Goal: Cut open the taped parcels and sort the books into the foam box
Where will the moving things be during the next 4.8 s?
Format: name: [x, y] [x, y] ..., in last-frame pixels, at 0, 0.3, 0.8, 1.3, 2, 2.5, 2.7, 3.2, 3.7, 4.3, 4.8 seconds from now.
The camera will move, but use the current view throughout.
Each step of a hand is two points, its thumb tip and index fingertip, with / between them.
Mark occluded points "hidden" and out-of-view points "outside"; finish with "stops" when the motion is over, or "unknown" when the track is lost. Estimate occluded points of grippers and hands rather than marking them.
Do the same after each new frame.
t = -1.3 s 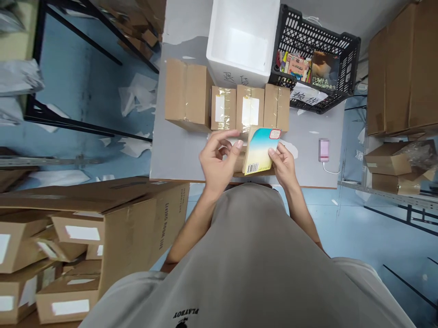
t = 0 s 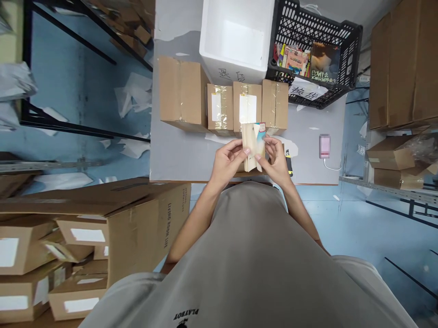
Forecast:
small blue and yellow book: [253, 147] [255, 144] [244, 141] [246, 149] [241, 150] [240, 153] [242, 152] [245, 150] [245, 150] [236, 151] [235, 151]
left hand: [252, 149]/[251, 143] [246, 144]/[247, 140] [252, 139]/[256, 144] [242, 153]/[237, 146] [242, 151]/[247, 136] [243, 156]/[244, 134] [244, 159]/[244, 134] [241, 159]/[241, 136] [240, 161]/[238, 134] [212, 159]/[226, 127] [209, 160]/[222, 128]
right hand: [256, 154]/[263, 141] [271, 146]/[270, 130] [256, 147]/[252, 142] [255, 155]/[258, 152] [239, 160]/[246, 151] [240, 163]/[247, 156] [238, 167]/[247, 157] [249, 164]/[248, 158] [255, 159]/[253, 161] [265, 150]/[265, 152] [266, 150]/[267, 152]

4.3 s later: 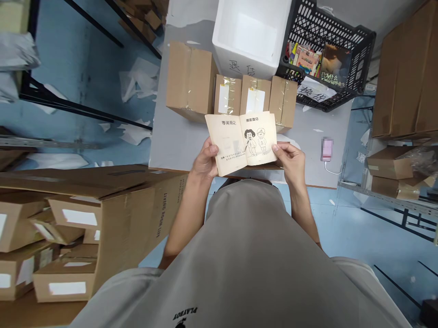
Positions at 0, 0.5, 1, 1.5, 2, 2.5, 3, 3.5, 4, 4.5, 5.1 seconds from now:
small blue and yellow book: [242, 142] [241, 142] [244, 141] [238, 141] [247, 141] [251, 142] [247, 141] [243, 142] [237, 145] [248, 144] [255, 142]
left hand: [220, 146]/[234, 118] [216, 147]/[230, 118] [228, 146]/[241, 120] [215, 141]/[232, 120] [248, 147]/[245, 127] [241, 148]/[242, 128] [229, 145]/[234, 124] [223, 148]/[229, 121] unknown
right hand: [271, 145]/[270, 148] [273, 144]/[272, 148] [271, 148]/[261, 154] [265, 151]/[257, 148] [256, 154]/[250, 152] [267, 147]/[270, 154] [277, 142]/[276, 148] [278, 144]/[274, 150] [264, 153]/[255, 156] [243, 164]/[247, 156] [268, 151]/[268, 144]

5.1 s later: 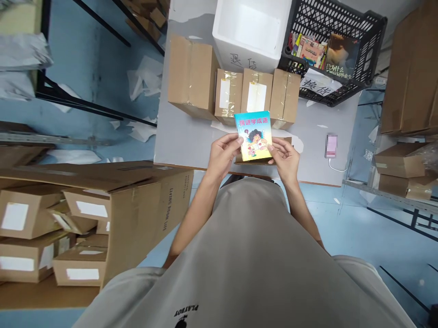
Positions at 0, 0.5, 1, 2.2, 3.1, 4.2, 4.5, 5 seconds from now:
small blue and yellow book: [255, 136] [261, 133] [252, 149] [255, 144] [262, 138] [261, 131] [265, 132] [262, 134]
left hand: [243, 136]/[242, 135] [257, 144]/[252, 136] [235, 133]/[236, 137] [238, 144]/[239, 142] [245, 138]/[241, 128] [259, 132]/[251, 125] [253, 132]/[249, 129] [252, 127]/[246, 127]
right hand: [267, 145]/[269, 139] [252, 147]/[254, 140] [255, 154]/[252, 152] [257, 147]/[255, 141] [262, 139]/[263, 131] [262, 134]/[260, 124] [268, 130]/[268, 121] [264, 122]/[267, 120]

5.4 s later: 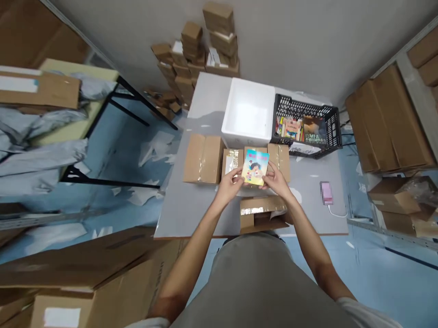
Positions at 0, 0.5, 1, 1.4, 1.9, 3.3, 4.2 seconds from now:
small blue and yellow book: [255, 167] [249, 123] stops
opened narrow cardboard box: [264, 214] [264, 214] [264, 214] [269, 216] [284, 226] [372, 278] [373, 255]
left hand: [248, 177]/[246, 168] [234, 171]/[230, 162] [241, 216]/[238, 212] [244, 216]/[239, 212] [249, 229]/[243, 222] [358, 266]/[350, 249] [358, 246]/[358, 232]
right hand: [259, 176]/[264, 160] [277, 169]/[278, 164] [297, 208]/[296, 207] [289, 210]/[286, 210] [306, 217]/[294, 217] [372, 294]/[367, 291] [368, 274]/[364, 268]

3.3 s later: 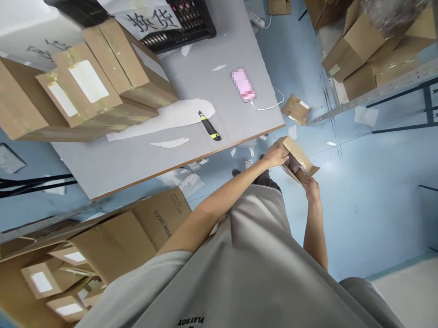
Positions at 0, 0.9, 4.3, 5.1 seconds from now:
opened narrow cardboard box: [297, 161] [311, 138] hidden hidden
large taped cardboard parcel: [24, 102] [24, 102] [108, 162] [126, 148]
left hand: [290, 157]/[286, 145] [297, 138]/[301, 124] [36, 193]/[60, 186] [40, 161]/[60, 160]
right hand: [307, 175]/[304, 175] [313, 160]/[311, 157] [51, 154]/[82, 146] [100, 138]/[127, 134]

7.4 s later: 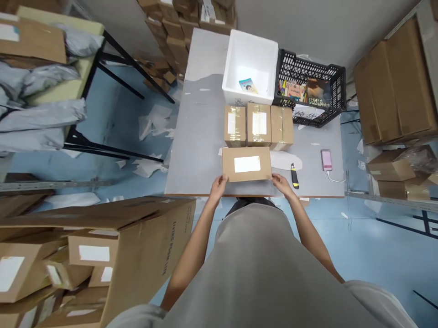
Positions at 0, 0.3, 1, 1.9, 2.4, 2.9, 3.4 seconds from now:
left hand: [228, 173]/[228, 175] [228, 175]/[226, 177] [222, 171]/[221, 167] [228, 180]/[225, 173] [223, 177]/[223, 175] [222, 182]/[227, 188] [223, 177]/[221, 173]
right hand: [268, 176]/[268, 175] [267, 180]/[268, 175] [271, 170]/[271, 165] [273, 174]/[270, 170] [271, 172]/[270, 170] [274, 177]/[269, 179] [276, 170]/[270, 167]

